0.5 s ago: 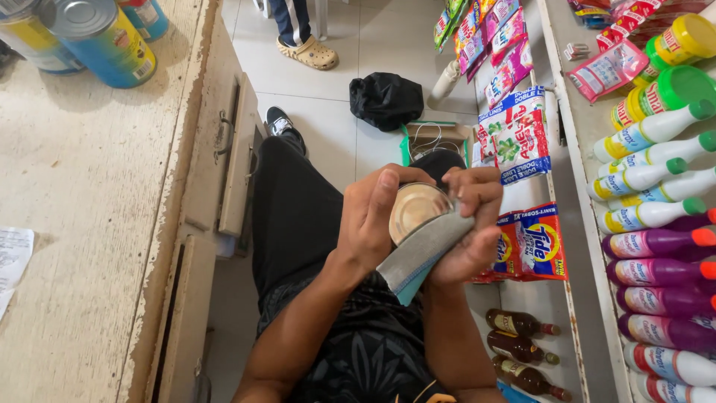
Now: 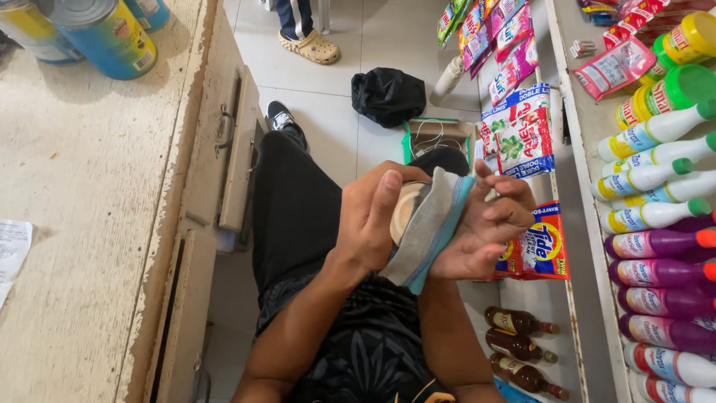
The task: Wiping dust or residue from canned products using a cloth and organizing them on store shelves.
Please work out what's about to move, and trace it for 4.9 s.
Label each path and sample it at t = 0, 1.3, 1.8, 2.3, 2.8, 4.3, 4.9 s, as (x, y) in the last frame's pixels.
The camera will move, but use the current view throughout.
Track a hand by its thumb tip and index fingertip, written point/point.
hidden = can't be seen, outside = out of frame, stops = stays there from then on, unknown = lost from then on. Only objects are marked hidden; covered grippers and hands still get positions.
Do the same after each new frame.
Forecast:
yellow and white labeled tin can: (408, 213) (395, 207) (417, 216) (403, 220) (400, 202) (421, 188) (422, 212)
gray and blue cloth: (432, 229) (422, 221) (441, 220) (434, 218) (423, 189) (459, 167) (457, 201)
left hand: (390, 175)/(432, 182) (354, 151)/(412, 168) (414, 180)/(435, 180) (386, 178)/(426, 176) (362, 167)/(404, 155) (444, 221)/(409, 137) (443, 236)/(426, 168)
right hand: (496, 245)/(481, 216) (487, 246)/(464, 140) (500, 272)/(496, 148) (515, 223)/(466, 201) (448, 226)/(434, 163) (495, 201)/(466, 196) (498, 234)/(443, 182)

